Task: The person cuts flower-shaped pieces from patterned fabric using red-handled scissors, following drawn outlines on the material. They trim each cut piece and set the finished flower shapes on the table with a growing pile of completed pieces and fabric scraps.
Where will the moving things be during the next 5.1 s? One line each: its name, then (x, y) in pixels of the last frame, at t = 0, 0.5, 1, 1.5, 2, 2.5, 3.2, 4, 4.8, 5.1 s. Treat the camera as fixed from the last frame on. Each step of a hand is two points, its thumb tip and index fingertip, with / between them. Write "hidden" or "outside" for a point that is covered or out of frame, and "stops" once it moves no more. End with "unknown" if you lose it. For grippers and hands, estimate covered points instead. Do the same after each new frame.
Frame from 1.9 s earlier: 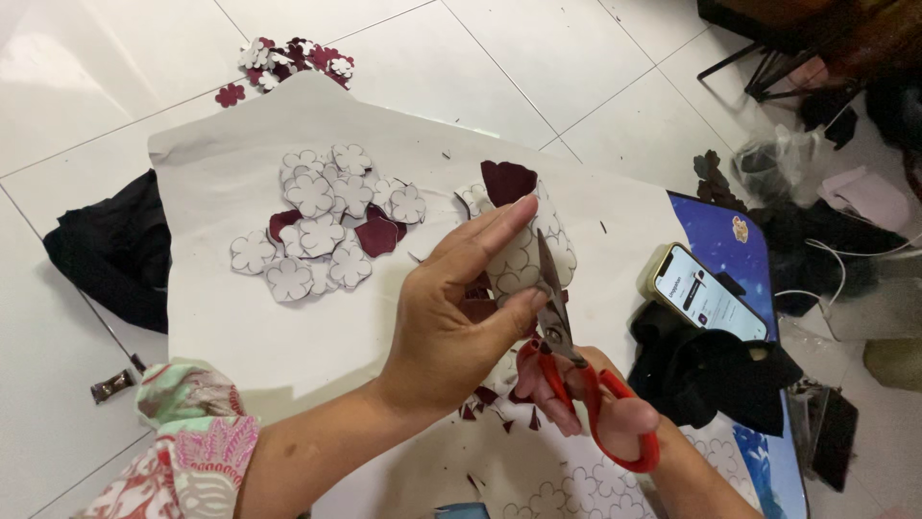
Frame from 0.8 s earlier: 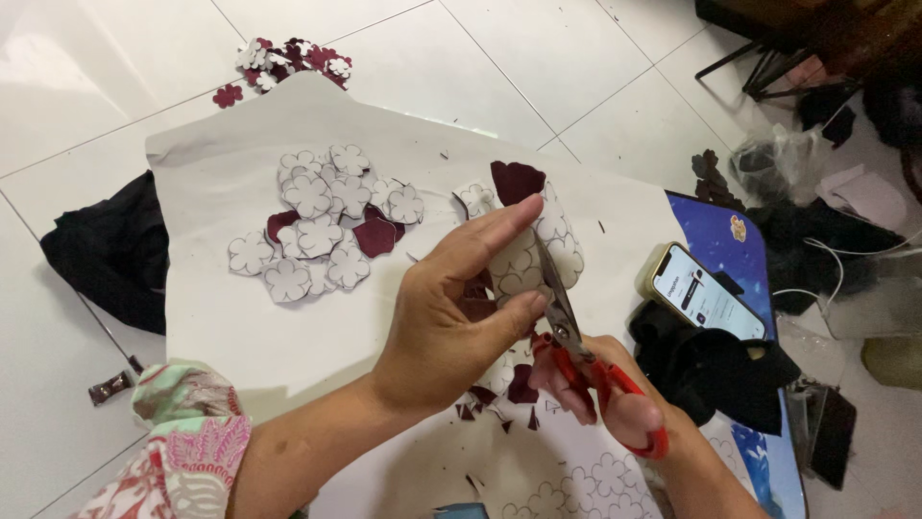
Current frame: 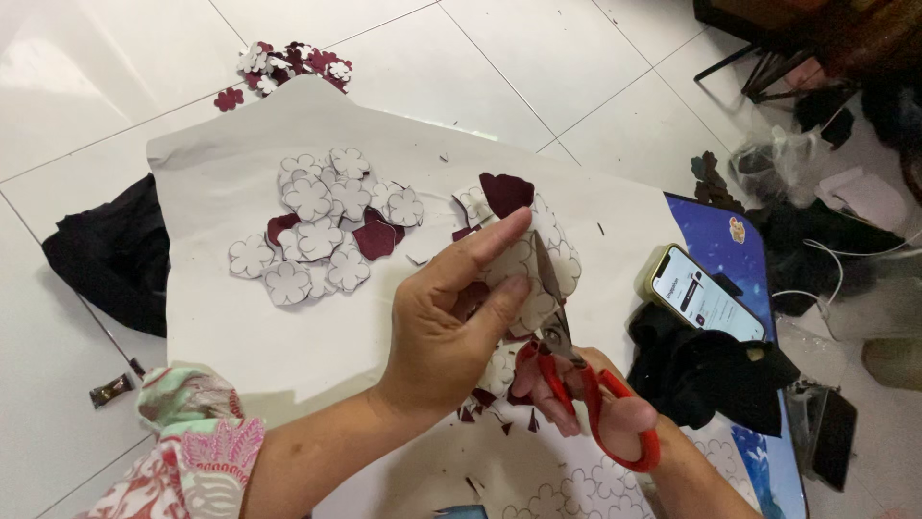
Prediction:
flower-patterned fabric sheet: (532, 257) (536, 257) (535, 257) (533, 257) (532, 261) (540, 271) (541, 271) (536, 279) (533, 293) (535, 293)
left hand: (522, 286)/(523, 221) (529, 293)/(528, 212) (534, 298)/(529, 215) (534, 301)/(530, 217) (532, 301)/(528, 214) (523, 284)/(516, 196) (519, 290)/(519, 184) (506, 290)/(496, 170) (503, 304)/(484, 171) (499, 308)/(484, 170)
right hand: (669, 398)/(526, 392) (668, 400)/(528, 391) (662, 394)/(531, 386) (657, 391)/(538, 385) (665, 382)/(560, 387) (666, 386)/(555, 387) (657, 379)/(566, 386) (678, 364)/(570, 403) (687, 372)/(563, 411) (684, 368)/(564, 412)

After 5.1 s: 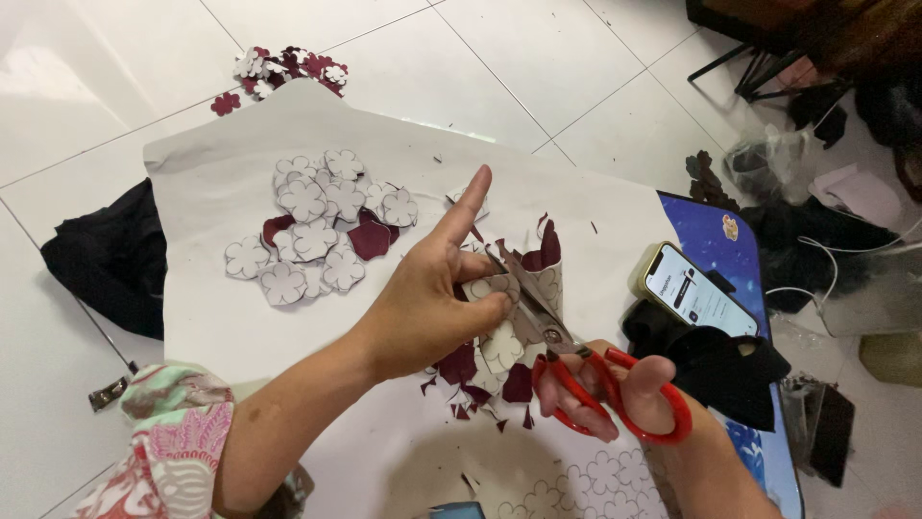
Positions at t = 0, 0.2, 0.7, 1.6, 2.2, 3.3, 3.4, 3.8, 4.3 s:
red-handled scissors: (568, 346) (563, 345) (605, 310) (674, 307) (588, 352) (577, 357) stops
flower-patterned fabric sheet: (529, 291) (529, 293) (514, 319) stops
small flower-outlined fabric piece: hidden hidden hidden (527, 326) (511, 270) (513, 284) stops
small maroon-backed fabric piece: hidden hidden hidden (578, 326) (539, 235) (573, 268) (574, 267) (571, 265) (560, 262)
left hand: (494, 307)/(477, 170) (495, 306)/(474, 171) (513, 293)/(490, 201) (545, 336)/(546, 328) (512, 272)/(511, 276) (530, 301)/(508, 233) (531, 300)/(509, 232) (527, 299)/(506, 234) (528, 297)/(505, 239)
right hand: (678, 364)/(561, 410) (676, 365)/(560, 411) (587, 348)/(548, 330) (606, 338)/(599, 334) (633, 421)/(544, 346) (564, 383)/(534, 367) (555, 375)/(538, 372) (553, 360)/(536, 377) (566, 343)/(537, 384)

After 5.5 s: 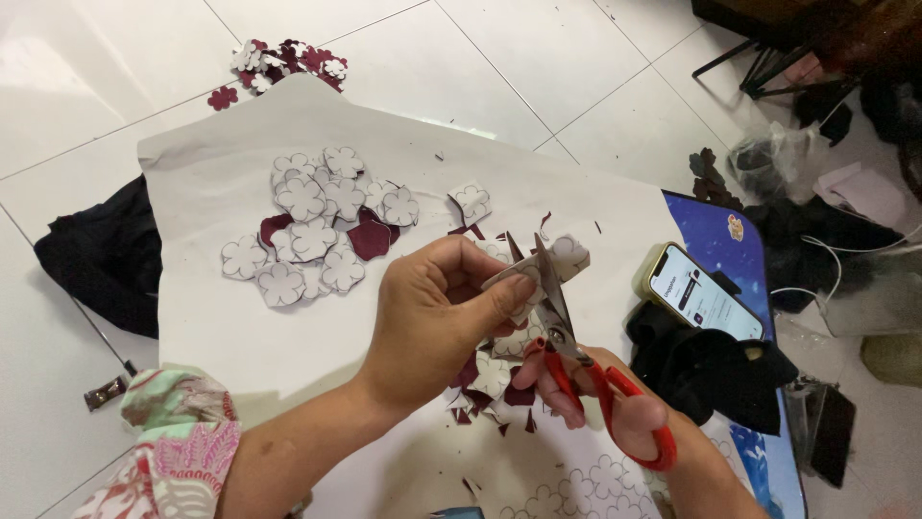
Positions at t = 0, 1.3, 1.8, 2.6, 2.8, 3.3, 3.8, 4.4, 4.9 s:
red-handled scissors: (568, 349) (567, 349) (568, 351) (578, 350) (581, 353) (574, 354) (575, 355) (588, 356) (594, 352)
right hand: (681, 400)/(522, 383) (674, 397)/(524, 384) (688, 401)/(518, 378) (686, 389)/(534, 377) (575, 373)/(540, 378) (678, 405)/(549, 392) (569, 345)/(541, 373) (569, 356)/(561, 372) (662, 392)/(583, 394)

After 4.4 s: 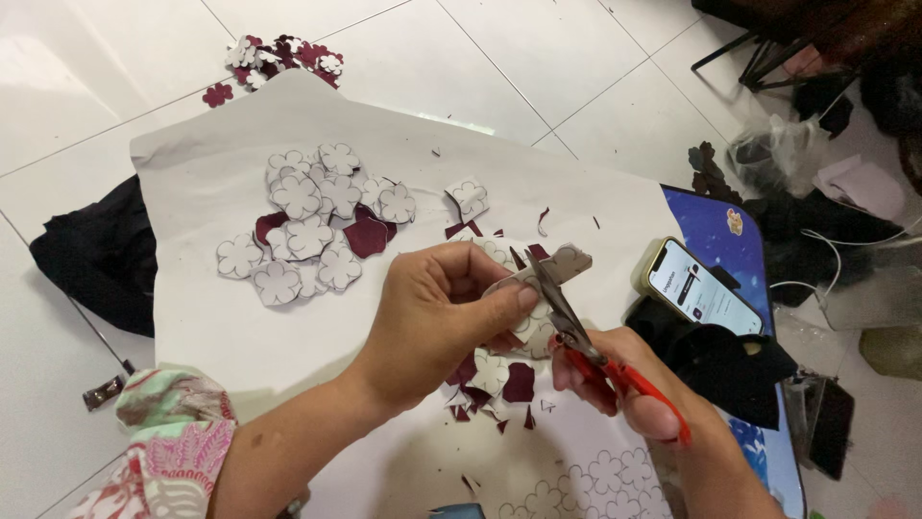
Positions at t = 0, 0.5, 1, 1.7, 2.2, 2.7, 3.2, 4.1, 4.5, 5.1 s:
red-handled scissors: (588, 352) (593, 348) (607, 309) (616, 297) (587, 331) (579, 338) (576, 345) (577, 347) (584, 350) (597, 339)
small flower-outlined fabric piece: (514, 288) (504, 277) (507, 264) (536, 311) (513, 276) (509, 274) (513, 280) (515, 284) (511, 282) (500, 277)
small maroon-backed fabric piece: (569, 262) (559, 266) (451, 231) stops
left hand: (525, 293)/(517, 297) (517, 290)/(515, 289) (503, 261)/(514, 262) (528, 317)/(531, 292) (517, 286)/(516, 265) (523, 278)/(512, 257) (527, 283)/(510, 257) (529, 291)/(512, 257) (526, 286)/(507, 249) (513, 275)/(512, 257)
right hand: (568, 352)/(560, 368) (661, 388)/(583, 389) (671, 347)/(567, 336) (571, 338)/(558, 332) (606, 384)/(544, 333) (626, 401)/(534, 348) (630, 403)/(526, 356) (624, 395)/(529, 369) (572, 357)/(558, 383) (659, 397)/(560, 368)

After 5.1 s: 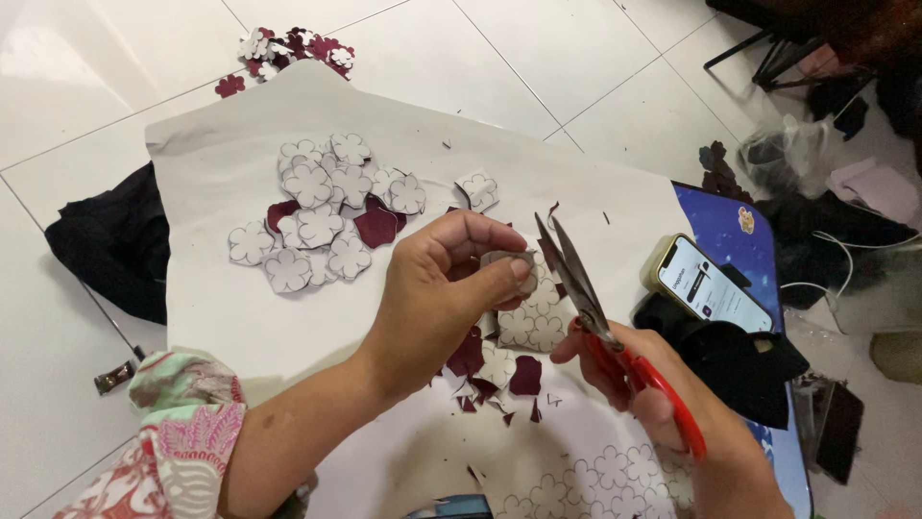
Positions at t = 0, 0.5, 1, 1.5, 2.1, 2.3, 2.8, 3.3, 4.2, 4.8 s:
red-handled scissors: (605, 336) (602, 344) (607, 342) (611, 315) (646, 296) (647, 299) (605, 332) (591, 346) (586, 348) (599, 352)
small flower-outlined fabric piece: (509, 271) (509, 270) (509, 271) (549, 329) (559, 326) (553, 337) (526, 274) (529, 280) stops
left hand: (522, 268)/(521, 252) (526, 273)/(509, 228) (522, 272)/(511, 231) (544, 310)/(569, 302) (544, 327)/(548, 292) (549, 359)/(562, 313) (532, 282)/(534, 279) (537, 288)/(530, 291) stops
right hand: (667, 394)/(567, 364) (660, 405)/(572, 374) (680, 382)/(587, 383) (570, 357)/(566, 359) (581, 332)/(578, 330) (581, 338)/(578, 329) (626, 394)/(562, 330) (634, 409)/(546, 347) (610, 386)/(537, 370) (574, 361)/(566, 379)

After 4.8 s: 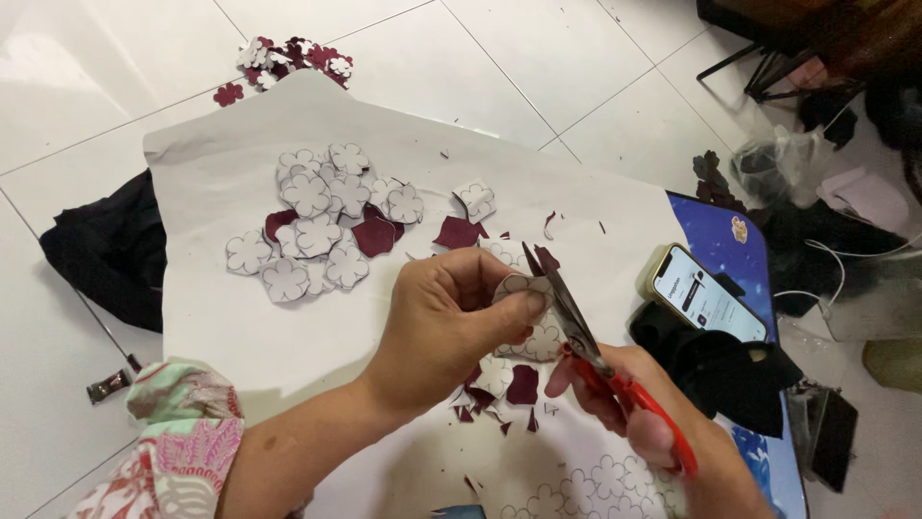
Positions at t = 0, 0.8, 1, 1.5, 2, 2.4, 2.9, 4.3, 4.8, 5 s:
red-handled scissors: (595, 360) (626, 301) (625, 293) (603, 292) (609, 281) (604, 276) (658, 270) (712, 292) (696, 293) (701, 293)
flower-patterned fabric sheet: (526, 310) (526, 310) (526, 310) (526, 310) (526, 310) (523, 307) (583, 311) (585, 302) (579, 335) (581, 314)
small flower-outlined fabric piece: (523, 296) (541, 328) (543, 318) (514, 296) hidden hidden hidden hidden hidden hidden
left hand: (531, 300)/(529, 301) (527, 339)/(537, 311) (523, 312)/(542, 304) (519, 301)/(515, 301) (345, 171)/(335, 140) (487, 282)/(506, 265) (547, 297)/(565, 286) (526, 287)/(544, 289) (531, 355)/(540, 357) (536, 330)/(555, 333)
right hand: (570, 369)/(563, 387) (563, 339)/(560, 312) (559, 330)/(555, 312) (552, 336)/(550, 316) (557, 307)/(552, 307) (554, 302)/(545, 298) (594, 300)/(582, 276) (630, 303)/(634, 286) (617, 313)/(624, 287) (621, 314)/(627, 288)

